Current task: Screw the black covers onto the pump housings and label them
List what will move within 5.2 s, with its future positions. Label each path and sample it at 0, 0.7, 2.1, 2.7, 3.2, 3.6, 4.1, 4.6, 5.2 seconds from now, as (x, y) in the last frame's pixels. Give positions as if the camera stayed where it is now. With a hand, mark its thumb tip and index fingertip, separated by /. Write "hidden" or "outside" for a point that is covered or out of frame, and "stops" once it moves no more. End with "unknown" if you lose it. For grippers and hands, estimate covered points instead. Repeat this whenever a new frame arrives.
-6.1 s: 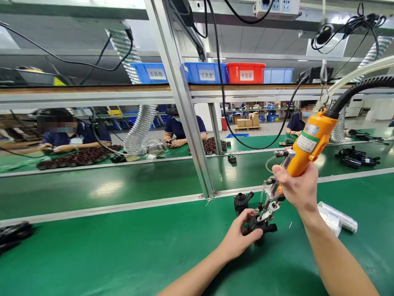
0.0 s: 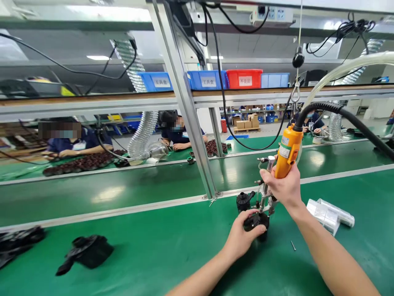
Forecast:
orange electric screwdriver: (287, 153) (355, 134) (288, 154) (311, 149) (312, 148) (289, 153) (303, 151) (315, 148) (287, 152)
black pump housing: (260, 226) (271, 198) (271, 198) (271, 198) (271, 198) (271, 198) (271, 198) hidden hidden
black pump housing: (91, 252) hidden (261, 227) (261, 229) (260, 224) (260, 225) (258, 224) (264, 228) (264, 228)
right hand: (262, 171)/(277, 160) (310, 151)/(323, 159) (260, 177)/(275, 169) (276, 168)/(291, 157) (278, 168)/(291, 157) (261, 177)/(276, 169) (272, 168)/(287, 158) (279, 168)/(292, 157) (260, 176)/(275, 166)

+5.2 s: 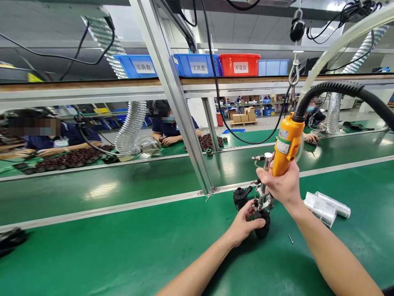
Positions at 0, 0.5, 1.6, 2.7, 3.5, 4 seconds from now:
orange electric screwdriver: (286, 146) (301, 144) (284, 148) (312, 143) (280, 148) (286, 149)
black pump housing: (241, 197) (241, 197) (241, 197) (251, 227) stops
black pump housing: (261, 224) (260, 221) (258, 222) (272, 204) stops
left hand: (266, 222)/(262, 201) (262, 219)/(253, 207) (266, 222)/(256, 215) (260, 225)/(254, 208) (261, 226)/(260, 205) (259, 222)/(252, 209)
right hand: (257, 171)/(273, 161) (269, 163)/(284, 152) (257, 170)/(272, 161) (274, 167)/(286, 153) (253, 175)/(269, 168) (258, 170)/(273, 158)

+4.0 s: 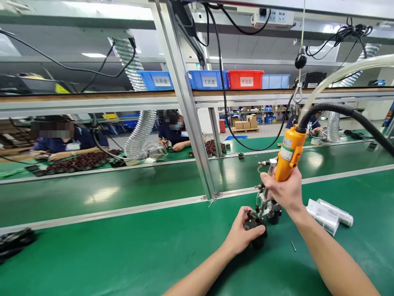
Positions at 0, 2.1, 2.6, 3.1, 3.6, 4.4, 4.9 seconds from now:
orange electric screwdriver: (288, 155) (301, 152) stops
black pump housing: (257, 233) (241, 195) stops
right hand: (262, 174)/(276, 164) (310, 180)/(315, 169) (326, 211)/(323, 205) (332, 209)/(329, 213) (333, 213)/(331, 205) (337, 212)/(343, 199) (335, 216)/(340, 203)

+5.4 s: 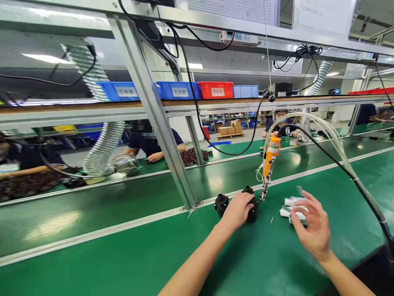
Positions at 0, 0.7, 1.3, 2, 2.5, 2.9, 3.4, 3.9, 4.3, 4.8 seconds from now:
black pump housing: (248, 192) (248, 192) (248, 192) (248, 192) (245, 213) (249, 210) (250, 209) (247, 202) (242, 197) (242, 197)
black pump housing: (222, 204) (222, 204) (222, 204) (222, 204) (222, 204) (222, 204) (222, 204) (222, 204) (226, 212) (236, 215)
black pump housing: (251, 210) (236, 233) (234, 234) (232, 240) (235, 245) stops
left hand: (253, 206)/(259, 202) (239, 212)/(237, 217) (239, 213)/(237, 217) (236, 197)/(238, 196) (246, 199)/(248, 199) (248, 198)/(249, 199) (247, 197)/(249, 198) (232, 197)/(234, 190) (231, 202)/(232, 202) (238, 201)/(238, 204)
right hand: (294, 214)/(304, 202) (248, 227)/(252, 204) (244, 230)/(248, 208) (234, 255)/(242, 212) (256, 210)/(260, 198) (252, 211)/(256, 197) (254, 212)/(255, 196) (245, 212)/(252, 188) (243, 207)/(245, 211) (237, 212)/(240, 218)

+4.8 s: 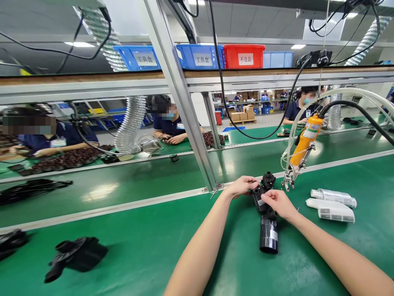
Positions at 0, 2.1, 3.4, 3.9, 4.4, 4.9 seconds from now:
orange electric screwdriver: (306, 140) (306, 140) (315, 125) (310, 127) (305, 127) (282, 131)
black pump housing: (260, 199) (256, 163) (256, 163) hidden hidden hidden
black pump housing: (81, 254) (196, 230) (262, 205) stops
left hand: (262, 185)/(260, 188) (217, 222)/(216, 215) (268, 202)/(265, 197) (268, 201)/(266, 198) stops
right hand: (261, 196)/(263, 202) (282, 146)/(283, 142) (283, 141)/(292, 132) (276, 145)/(287, 133) (274, 145)/(284, 134) (256, 150)/(270, 145)

